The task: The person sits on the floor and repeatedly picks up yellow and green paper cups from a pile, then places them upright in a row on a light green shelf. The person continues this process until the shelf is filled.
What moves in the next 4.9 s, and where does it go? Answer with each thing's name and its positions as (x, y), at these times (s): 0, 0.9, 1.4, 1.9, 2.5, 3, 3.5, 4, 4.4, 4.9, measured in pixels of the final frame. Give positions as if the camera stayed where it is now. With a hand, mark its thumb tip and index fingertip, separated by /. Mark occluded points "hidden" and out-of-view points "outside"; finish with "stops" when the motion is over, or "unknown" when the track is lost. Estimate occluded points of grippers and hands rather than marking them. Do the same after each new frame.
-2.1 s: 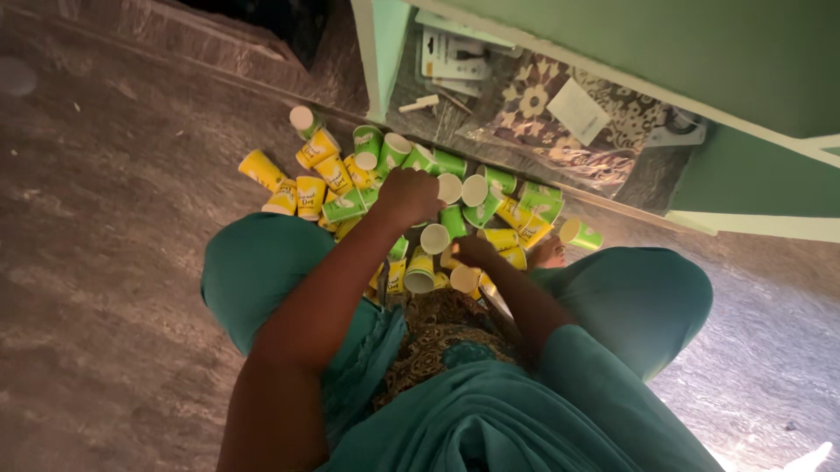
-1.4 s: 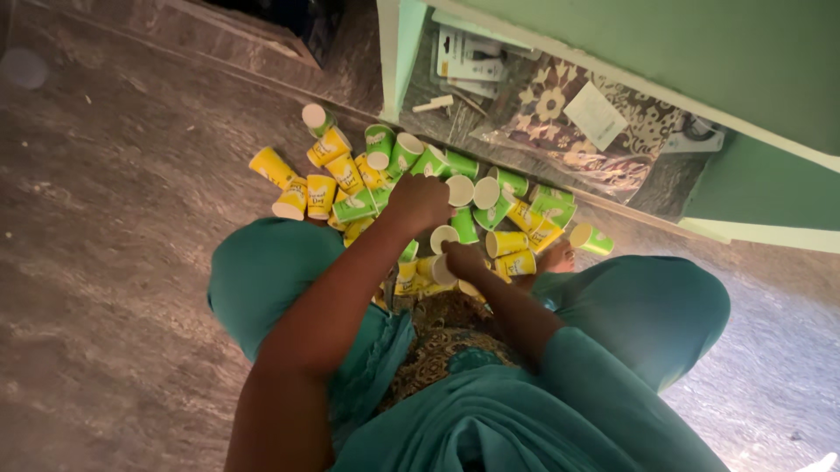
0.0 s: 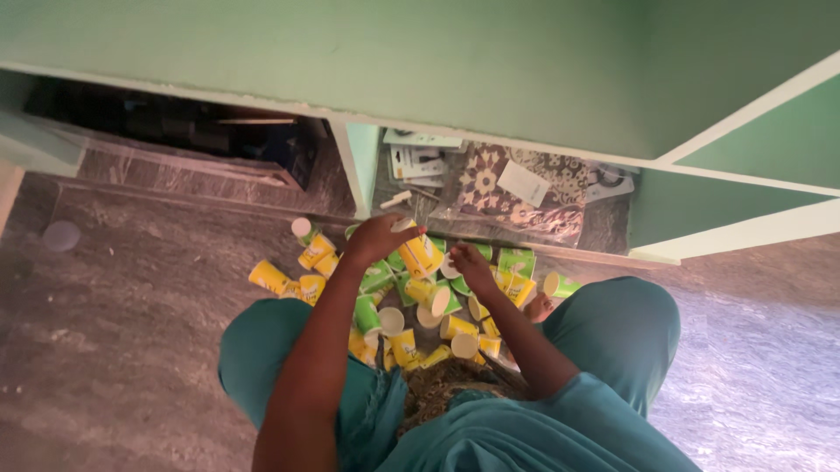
yellow paper cup: (417, 250) (662, 200) outside outside outside stops
yellow paper cup: (423, 292) (423, 292) (423, 292) (423, 292) (423, 292) (423, 292) (423, 292) (423, 292) (427, 282) (421, 269)
left hand: (423, 233)/(403, 218) (650, 181)/(651, 104) (760, 34)/outside (764, 21)/outside (763, 18)/outside (760, 53)/outside (435, 232)/(433, 208) (400, 252)/(387, 221) (400, 260)/(388, 227) (414, 282)/(408, 233)
right hand: (450, 254)/(451, 248) (625, 227)/(686, 186) outside outside outside outside (506, 231)/(518, 212) (438, 303)/(446, 277) (430, 311)/(448, 275) (440, 264)/(438, 259)

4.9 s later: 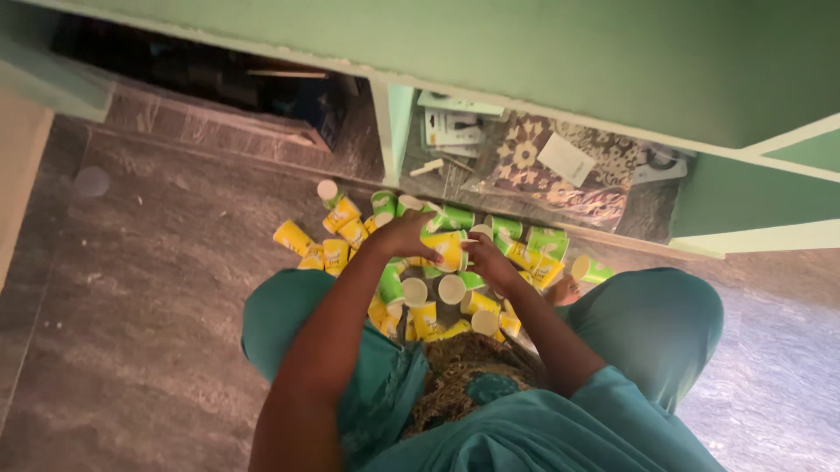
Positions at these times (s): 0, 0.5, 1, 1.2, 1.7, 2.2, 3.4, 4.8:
yellow paper cup: (445, 249) (451, 233) (435, 232) (450, 236) (493, 243) (803, 213) outside outside
green paper cup: (465, 250) (481, 241) (480, 248) (483, 251) hidden hidden hidden hidden
left hand: (438, 263)/(433, 210) (438, 247)/(437, 214) (430, 241)/(419, 200) (442, 238)/(435, 209) (488, 238)/(488, 204) outside outside (735, 98)/(827, 36)
right hand: (466, 245)/(463, 239) (496, 232)/(482, 232) (496, 240)/(492, 242) (484, 244)/(488, 226) (493, 271)/(517, 225) (762, 250)/(813, 211) outside outside

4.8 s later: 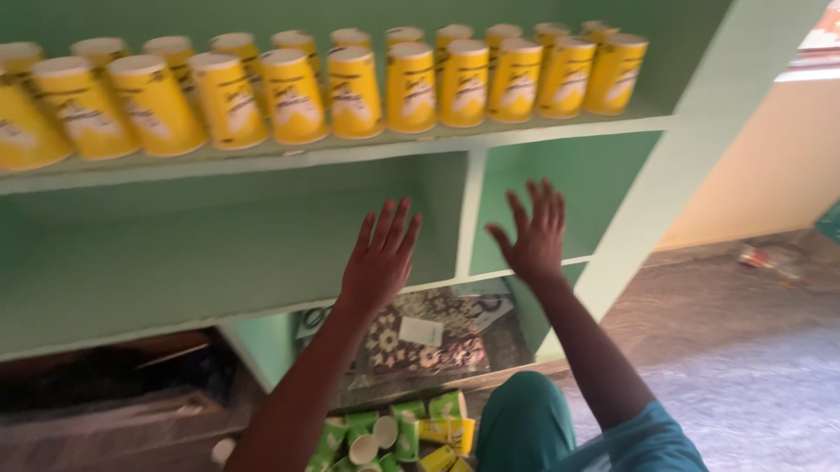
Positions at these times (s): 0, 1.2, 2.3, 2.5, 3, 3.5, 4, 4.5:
green paper cup: hidden (295, 448) (291, 391) (264, 369) (140, 372) outside outside outside
left hand: (406, 250)/(413, 216) (297, 438)/(287, 436) (305, 429)/(288, 427) (302, 395)/(290, 382) (224, 350)/(179, 333) outside (11, 190)/outside outside
right hand: (487, 228)/(510, 191) (337, 453)/(335, 434) (334, 389)/(327, 385) (323, 373)/(315, 370) (260, 354)/(248, 344) (230, 203)/(222, 164) (247, 190)/(238, 157) (248, 189)/(240, 158)

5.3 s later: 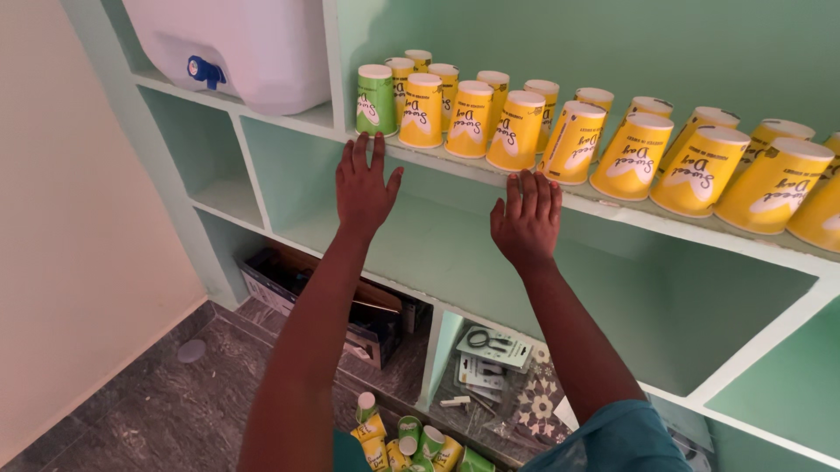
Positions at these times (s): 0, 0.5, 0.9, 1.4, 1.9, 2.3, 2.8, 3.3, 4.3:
yellow paper cup: (448, 454) (448, 454) (448, 454) (448, 454) (448, 454) (448, 454) (449, 447) (447, 447) (462, 393)
left hand: (398, 170)/(378, 134) (392, 175)/(378, 134) (381, 174)/(376, 133) (408, 237)/(401, 200) (440, 423)/(438, 412) (438, 422)/(432, 412) (431, 419)/(427, 412) (438, 420)/(433, 409) (446, 405)/(429, 358)
right hand: (504, 201)/(515, 176) (504, 200)/(515, 173) (503, 202)/(514, 171) (487, 286)/(493, 255) outside/(488, 469) (460, 454)/(464, 447) (440, 425)/(448, 407) (433, 425)/(437, 416) (478, 400)/(486, 390)

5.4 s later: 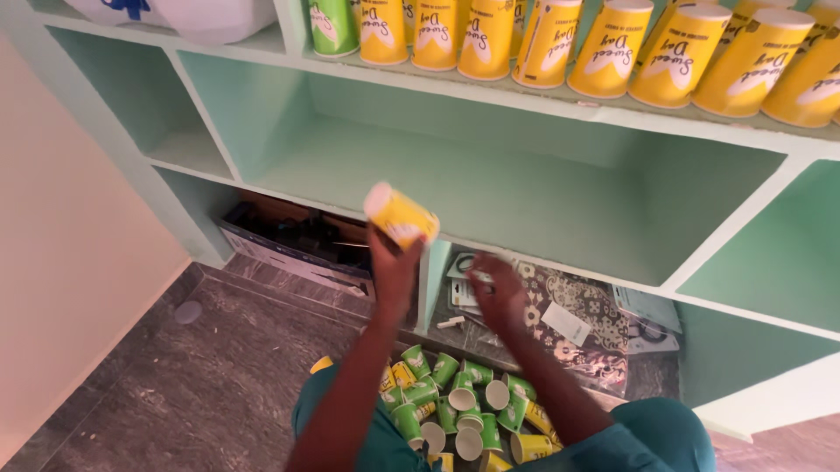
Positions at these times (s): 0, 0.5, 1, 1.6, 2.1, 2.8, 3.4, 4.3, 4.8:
yellow paper cup: (400, 218) (360, 93) (368, 41) (386, 23) (397, 15) (410, 31) stops
left hand: (422, 238)/(384, 214) (381, 126)/(329, 88) (382, 78)/(334, 35) (394, 65)/(354, 28) (409, 95)/(378, 46) (416, 104)/(390, 55) (463, 259)/(448, 226) (465, 373)/(460, 353) (459, 362)/(449, 354)
right hand: (468, 275)/(475, 264) (568, 143)/(599, 113) (576, 139)/(604, 109) (580, 135)/(605, 108) (585, 132)/(610, 106) (582, 133)/(607, 108) (522, 264)/(535, 237) (493, 440)/(494, 433) (469, 438)/(472, 432)

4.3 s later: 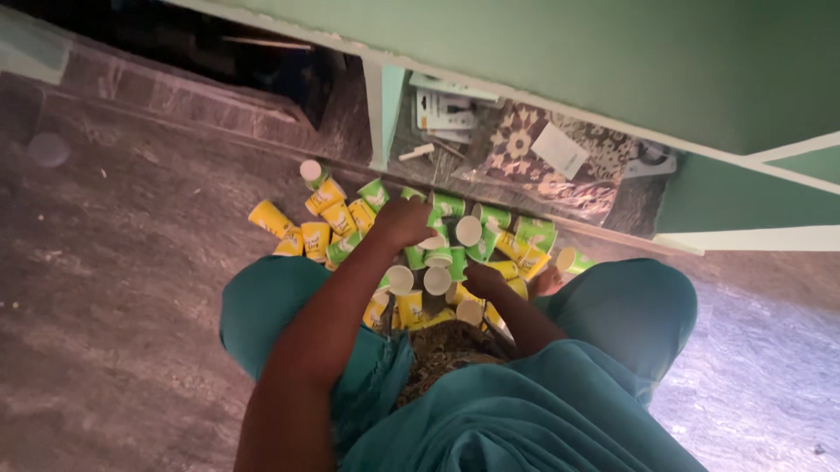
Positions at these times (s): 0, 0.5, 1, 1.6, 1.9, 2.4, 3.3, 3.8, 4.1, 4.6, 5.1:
green paper cup: (440, 257) (440, 257) (435, 245) (434, 233) (447, 210) (439, 209) (432, 222) (507, 198) (526, 188) (498, 215) (514, 224)
left hand: (433, 237)/(425, 212) (425, 226)/(412, 215) (419, 227)/(402, 217) (424, 219)/(407, 208) (444, 210)/(421, 199) (425, 182)/(422, 171) (427, 211)/(424, 184) (438, 106)/(421, 40) unknown
right hand: (461, 284)/(462, 275) (437, 285)/(439, 277) (441, 259)/(439, 252) (449, 240)/(445, 224) (464, 217)/(462, 205) (469, 198)/(472, 193) (427, 250)/(435, 191) (483, 210)/(521, 142) (505, 204)/(536, 144) (484, 229)/(501, 172) (497, 241)/(518, 183)

